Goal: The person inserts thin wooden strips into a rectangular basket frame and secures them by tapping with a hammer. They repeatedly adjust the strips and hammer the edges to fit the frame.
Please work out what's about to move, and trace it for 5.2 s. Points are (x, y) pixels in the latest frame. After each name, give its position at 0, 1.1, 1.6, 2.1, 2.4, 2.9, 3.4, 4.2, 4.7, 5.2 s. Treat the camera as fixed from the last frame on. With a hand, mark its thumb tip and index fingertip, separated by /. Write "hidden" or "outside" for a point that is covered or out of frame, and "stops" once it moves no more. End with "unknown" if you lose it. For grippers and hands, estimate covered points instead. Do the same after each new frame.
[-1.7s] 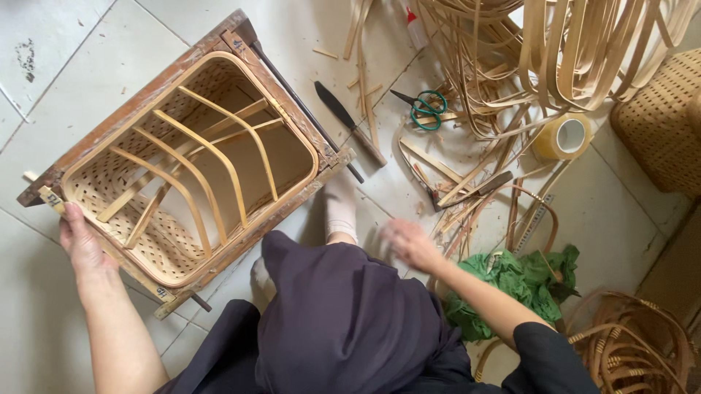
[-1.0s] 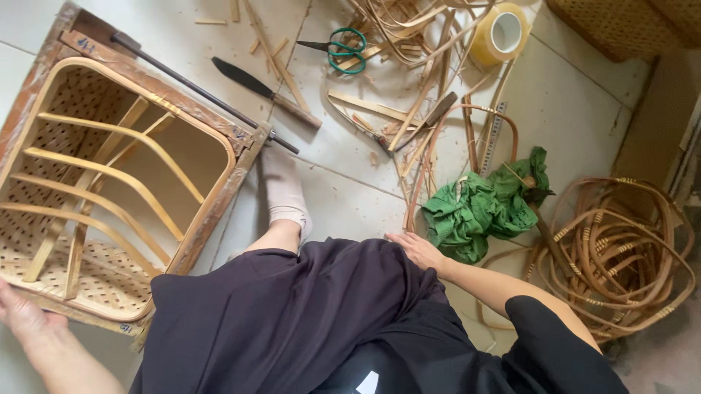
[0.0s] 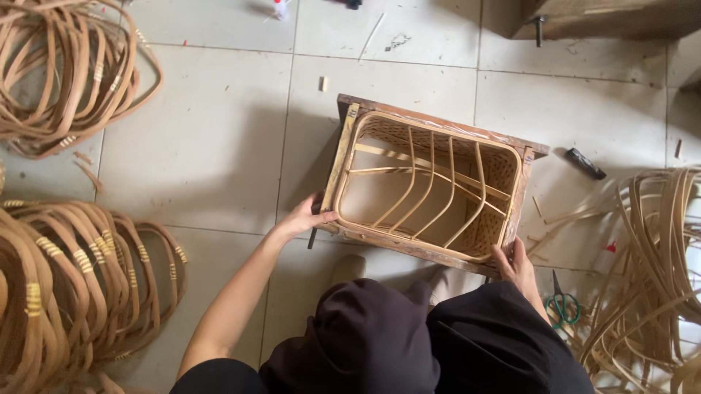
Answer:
woven basket in wooden frame: (427, 188) (413, 153) (387, 157) (345, 152) (349, 145) (391, 154) (449, 204) (496, 234) (455, 169) (429, 156)
left hand: (337, 216)/(331, 192) (293, 208)/(272, 185) (308, 178)/(298, 156) (275, 199)/(245, 176) (273, 193)/(251, 182) (311, 185)/(292, 159) (420, 180)/(402, 145) (460, 247)/(483, 233) (397, 150)/(403, 129) (367, 111)/(380, 91)
right hand: (499, 249)/(509, 235) (477, 217)/(487, 194) (453, 223)/(452, 201) (432, 208)/(457, 182) (432, 220)/(451, 188) (466, 234)/(482, 211) outside outside outside outside

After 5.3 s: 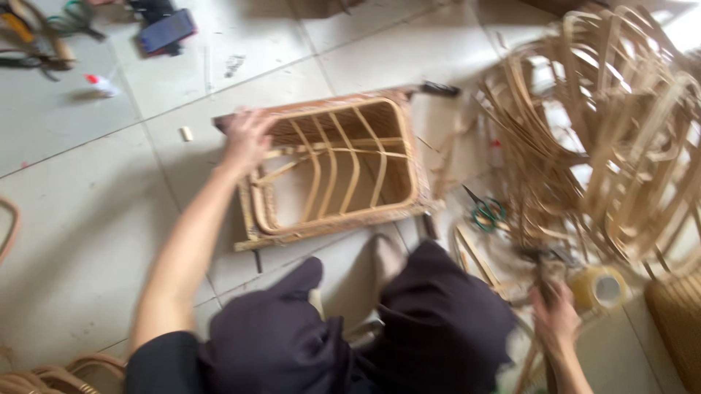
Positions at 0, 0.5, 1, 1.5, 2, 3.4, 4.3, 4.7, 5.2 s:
woven basket in wooden frame: (331, 166) (318, 164) (332, 156) (325, 151) (328, 149) (329, 150) (334, 152) (327, 161) (318, 162)
claw hammer with wooden handle: (548, 282) (326, 107) (308, 100) (247, 123) (247, 131) (286, 228) (387, 206) (407, 234) (396, 228)
left hand: (270, 138)/(277, 118) (274, 123)/(281, 118) (252, 140)/(222, 125) (252, 164)/(238, 151) (263, 200)/(248, 180) (259, 206)/(245, 189) (295, 242)/(312, 225) (299, 244)/(326, 225) (291, 244)/(280, 213)
right hand: (530, 286)/(545, 277) (342, 128)/(330, 96) (330, 125)/(313, 90) (278, 138)/(253, 109) (275, 142)/(252, 119) (321, 229)/(288, 215) (407, 226)/(397, 209) (415, 243)/(408, 230) (420, 242)/(402, 224)

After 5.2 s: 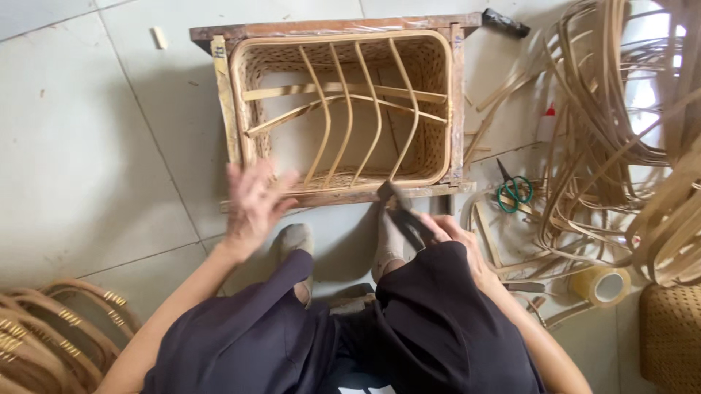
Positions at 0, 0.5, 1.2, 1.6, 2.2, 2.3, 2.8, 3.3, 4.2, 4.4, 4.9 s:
woven basket in wooden frame: (342, 112) (362, 90) (364, 98) (357, 116) (351, 117) (342, 113) (338, 114) (343, 113) (356, 106) (356, 106) (363, 108)
claw hammer with wooden handle: (412, 222) (314, 213) (285, 213) (333, 230) (426, 229) (455, 218) (483, 152) (465, 56) (526, 126) (502, 160) (498, 160)
left hand: (288, 200)/(283, 167) (262, 153)/(241, 116) (266, 158)/(244, 119) (291, 202)/(298, 181) (287, 207)/(322, 189) (283, 207)/(323, 188) (282, 211)/(324, 190) (285, 209)/(325, 189) (293, 212)/(302, 196) (295, 211)/(304, 191) (296, 213)/(302, 200)
right hand: (433, 239)/(421, 217) (385, 218)/(339, 208) (361, 207)/(316, 201) (394, 230)/(365, 213) (436, 246)/(432, 229) (452, 235)/(456, 220) (471, 179)/(484, 152) (459, 97)/(471, 55) (516, 150)/(540, 136) (498, 180)/(519, 170) (497, 186)/(518, 176)

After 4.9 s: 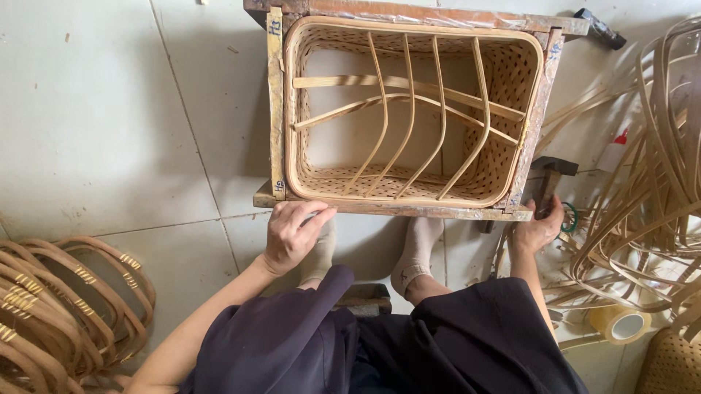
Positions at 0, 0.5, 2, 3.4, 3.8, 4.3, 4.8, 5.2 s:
woven basket in wooden frame: (410, 112) (410, 109) (345, 65) (353, 34) (362, 39) (371, 35) (394, 30) (397, 120)
claw hammer with wooden handle: (549, 188) (565, 197) stops
left hand: (322, 220)/(331, 208) (348, 240)/(351, 219) (261, 31)/outside (219, 47)/(148, 26) (227, 38)/(214, 31) (324, 149)/(323, 126) (280, 79)/(288, 41) (333, 210)/(324, 188)
right hand: (530, 204)/(555, 197) (530, 200)/(561, 189) (424, 186)/(424, 180) (494, 62)/(541, 23) (389, 163)/(421, 119) (465, 63)/(461, 30) (398, 198)/(399, 149) (468, 216)/(462, 188)

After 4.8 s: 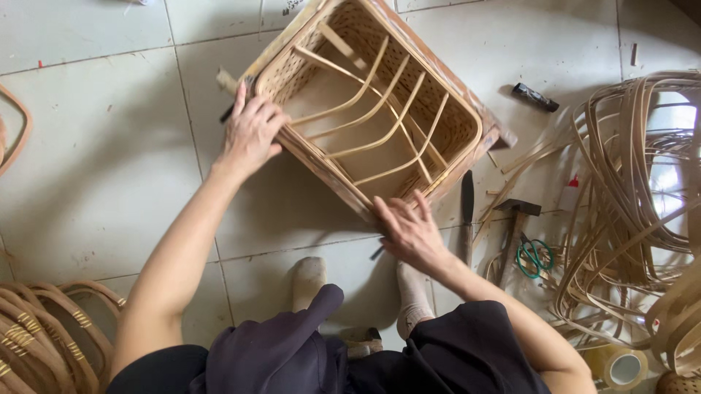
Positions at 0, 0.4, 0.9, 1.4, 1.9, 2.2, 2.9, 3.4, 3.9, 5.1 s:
woven basket in wooden frame: (367, 109) (376, 177) (371, 182) (365, 182) (365, 180) (369, 184) (381, 182) (375, 178) (375, 178) (378, 168)
short thin bamboo strip: (418, 155) (418, 155) (447, 182) (449, 186) (436, 163) (419, 199) (379, 192) (488, 172) hidden hidden
short thin bamboo strip: (389, 134) (389, 134) (389, 134) (389, 134) (402, 196) (401, 189) (371, 200) (495, 196) hidden hidden
short thin bamboo strip: (370, 112) (370, 112) (370, 112) (370, 112) (370, 112) (370, 112) (372, 186) (490, 180) hidden hidden
short thin bamboo strip: (357, 95) (357, 95) (357, 95) (357, 95) (357, 95) (357, 95) (364, 199) (494, 195) hidden hidden
left hand: (279, 149)/(285, 121) (327, 257)/(318, 238) (363, 120)/(370, 117) (362, 123)/(366, 123) (359, 121)/(361, 120) (346, 119)/(352, 116) (332, 125)/(329, 125) (328, 144)/(328, 136) (347, 245)/(352, 235) (348, 242)/(356, 233)
right hand: (384, 242)/(379, 198) (447, 254)/(439, 229) (412, 120)/(420, 135) (407, 116)/(411, 143) (379, 127)/(389, 134) (374, 128)/(385, 131) (350, 141)/(361, 137) (510, 111)/(497, 123) (497, 193)/(506, 184) (388, 231)/(387, 229)

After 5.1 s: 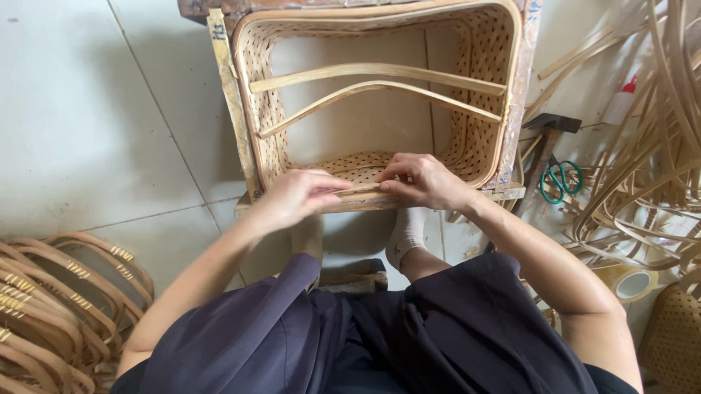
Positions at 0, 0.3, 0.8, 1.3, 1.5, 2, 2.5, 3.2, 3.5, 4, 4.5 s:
woven basket in wooden frame: (375, 98) (371, 99) (375, 97) (387, 106) (391, 110) (385, 107) (367, 115) (356, 111) (363, 109) (359, 110) (357, 118)
left hand: (335, 201)/(345, 187) (344, 199)/(347, 182) (349, 199)/(343, 185) (311, 207)/(313, 192) (312, 208)/(317, 191) (310, 202)/(316, 190) (323, 217)/(334, 202) (380, 207)/(387, 194) (384, 205)/(392, 194) (384, 220)/(394, 191) (385, 224)/(394, 194)
right hand: (383, 189)/(383, 182) (387, 196)/(377, 181) (382, 198)/(371, 183) (356, 208)/(348, 193) (354, 211)/(347, 195) (349, 204)/(344, 193) (438, 207)/(434, 195) (425, 220)/(413, 186) (422, 222)/(415, 191) (523, 146)/(512, 136) (523, 126)/(523, 125)

